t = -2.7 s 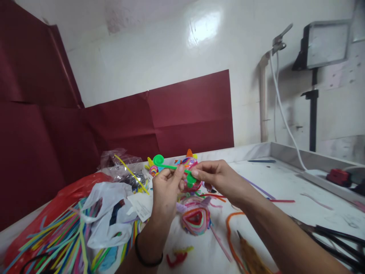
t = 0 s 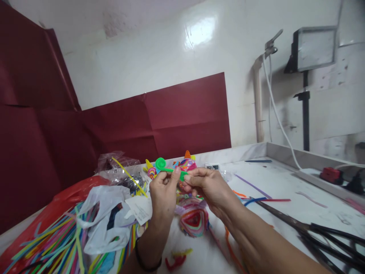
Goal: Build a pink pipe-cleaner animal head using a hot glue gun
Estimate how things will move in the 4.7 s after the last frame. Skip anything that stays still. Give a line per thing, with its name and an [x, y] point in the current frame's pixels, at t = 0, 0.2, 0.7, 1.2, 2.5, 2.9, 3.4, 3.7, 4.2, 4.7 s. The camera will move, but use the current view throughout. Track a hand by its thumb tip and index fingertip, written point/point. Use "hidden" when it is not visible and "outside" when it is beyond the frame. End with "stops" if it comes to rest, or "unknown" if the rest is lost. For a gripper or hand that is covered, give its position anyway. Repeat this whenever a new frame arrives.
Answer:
green coiled pipe cleaner: [171, 170] [170, 170] [176, 172] [173, 172] [177, 171] [175, 172] [173, 170] [179, 171] [175, 170] [173, 170]
right hand: [182, 178]/[186, 180] [180, 180]/[184, 183] [187, 181]/[192, 188] [186, 178]/[188, 181] [188, 179]/[189, 184] [185, 178]/[187, 181] [181, 178]/[185, 181] [185, 181]/[192, 186] [184, 178]/[188, 181] [181, 176]/[184, 180]

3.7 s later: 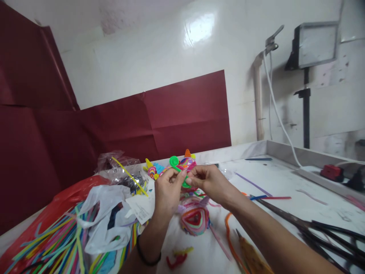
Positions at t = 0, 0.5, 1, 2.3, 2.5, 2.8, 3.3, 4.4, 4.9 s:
green coiled pipe cleaner: [180, 170] [175, 169] [173, 169] [176, 170] [180, 172] [194, 186] [195, 188] [197, 184] [190, 180]
left hand: [185, 170]/[184, 181] [180, 168]/[179, 179] [179, 168]/[177, 179] [180, 169]/[179, 178] [182, 171]/[180, 181] [196, 184]/[191, 194] [196, 185]/[197, 193] [192, 183]/[195, 190] [187, 176]/[189, 181]
right hand: [186, 180]/[192, 185] [185, 177]/[188, 181] [181, 175]/[184, 179] [183, 176]/[182, 180] [185, 172]/[184, 173] [195, 172]/[186, 167] [202, 177]/[195, 182] [202, 180]/[200, 186] [193, 173]/[190, 176]

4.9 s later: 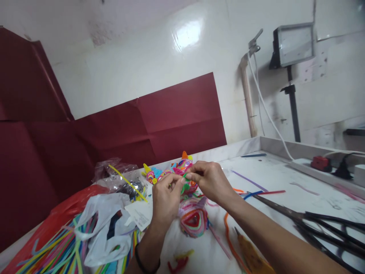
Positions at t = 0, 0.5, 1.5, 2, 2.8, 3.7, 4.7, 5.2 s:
green coiled pipe cleaner: [185, 182] [179, 177] [182, 180] [180, 177] [178, 176] [178, 173] [183, 180] [182, 182]
left hand: [182, 179]/[184, 183] [179, 174]/[181, 176] [183, 178]/[183, 185] [180, 176]/[183, 179] [180, 174]/[181, 177] [176, 171]/[176, 176] [184, 179]/[181, 181] [185, 182]/[186, 184]
right hand: [188, 175]/[185, 178] [189, 172]/[188, 175] [193, 178]/[192, 184] [189, 175]/[189, 181] [184, 172]/[183, 174] [184, 174]/[184, 178] [191, 179]/[194, 186] [190, 180]/[192, 187]

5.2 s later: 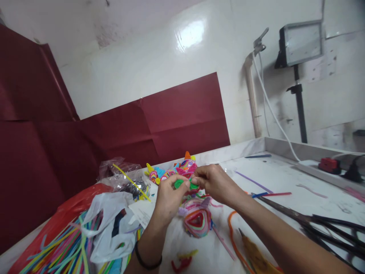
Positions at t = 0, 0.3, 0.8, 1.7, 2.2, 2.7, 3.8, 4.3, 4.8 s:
green coiled pipe cleaner: [186, 183] [184, 182] [184, 181] [182, 180] [181, 177] [182, 173] [187, 171] [192, 183] [191, 175]
left hand: [189, 182]/[190, 184] [187, 179]/[188, 181] [187, 178]/[187, 180] [185, 176]/[183, 177] [183, 174]/[183, 175] [179, 171]/[179, 176] [182, 170]/[181, 178] [192, 176]/[190, 188] [197, 179]/[195, 183]
right hand: [194, 180]/[197, 188] [193, 177]/[193, 184] [193, 178]/[194, 184] [189, 175]/[189, 180] [187, 173]/[188, 177] [188, 173]/[190, 176] [191, 171]/[193, 174] [186, 175]/[193, 182] [189, 165]/[196, 175]

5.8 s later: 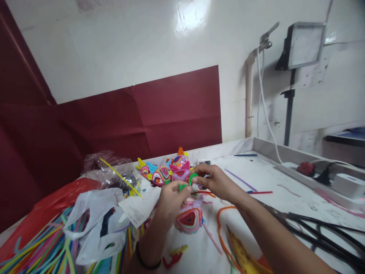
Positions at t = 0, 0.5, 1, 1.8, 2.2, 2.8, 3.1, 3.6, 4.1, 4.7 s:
green coiled pipe cleaner: [188, 183] [189, 187] [184, 184] [182, 182] [184, 177] [184, 179] [183, 181] [185, 182] [185, 184] [173, 174]
left hand: [192, 186]/[190, 190] [191, 188]/[191, 190] [188, 183]/[186, 185] [187, 180]/[185, 184] [184, 178]/[183, 187] [185, 179]/[181, 174] [187, 183]/[182, 175] [188, 184]/[184, 179] [191, 186]/[187, 184] [176, 175]/[171, 176]
right hand: [191, 179]/[191, 181] [196, 182]/[194, 187] [190, 177]/[191, 182] [187, 175]/[187, 180] [189, 173]/[190, 177] [191, 177]/[189, 181] [190, 179]/[189, 183] [193, 179]/[189, 184] [192, 180]/[186, 179] [214, 150]/[207, 153]

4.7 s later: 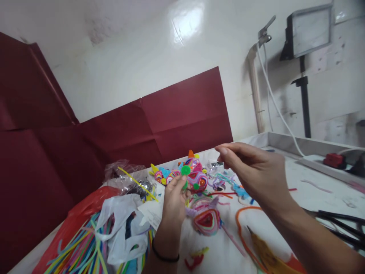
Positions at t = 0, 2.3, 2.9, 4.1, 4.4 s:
green coiled pipe cleaner: [185, 176] [200, 218] [204, 224] [201, 224] [204, 225]
yellow hot glue gun: [267, 256] outside [287, 258] [300, 184] [307, 188]
left hand: [189, 176]/[184, 177] [207, 223]/[197, 219] [208, 228]/[200, 225] [208, 228]/[197, 220] [211, 231]/[201, 224]
right hand: [221, 150]/[215, 153] outside [339, 267]/[302, 257] [309, 190]/[305, 181] [336, 222]/[322, 217]

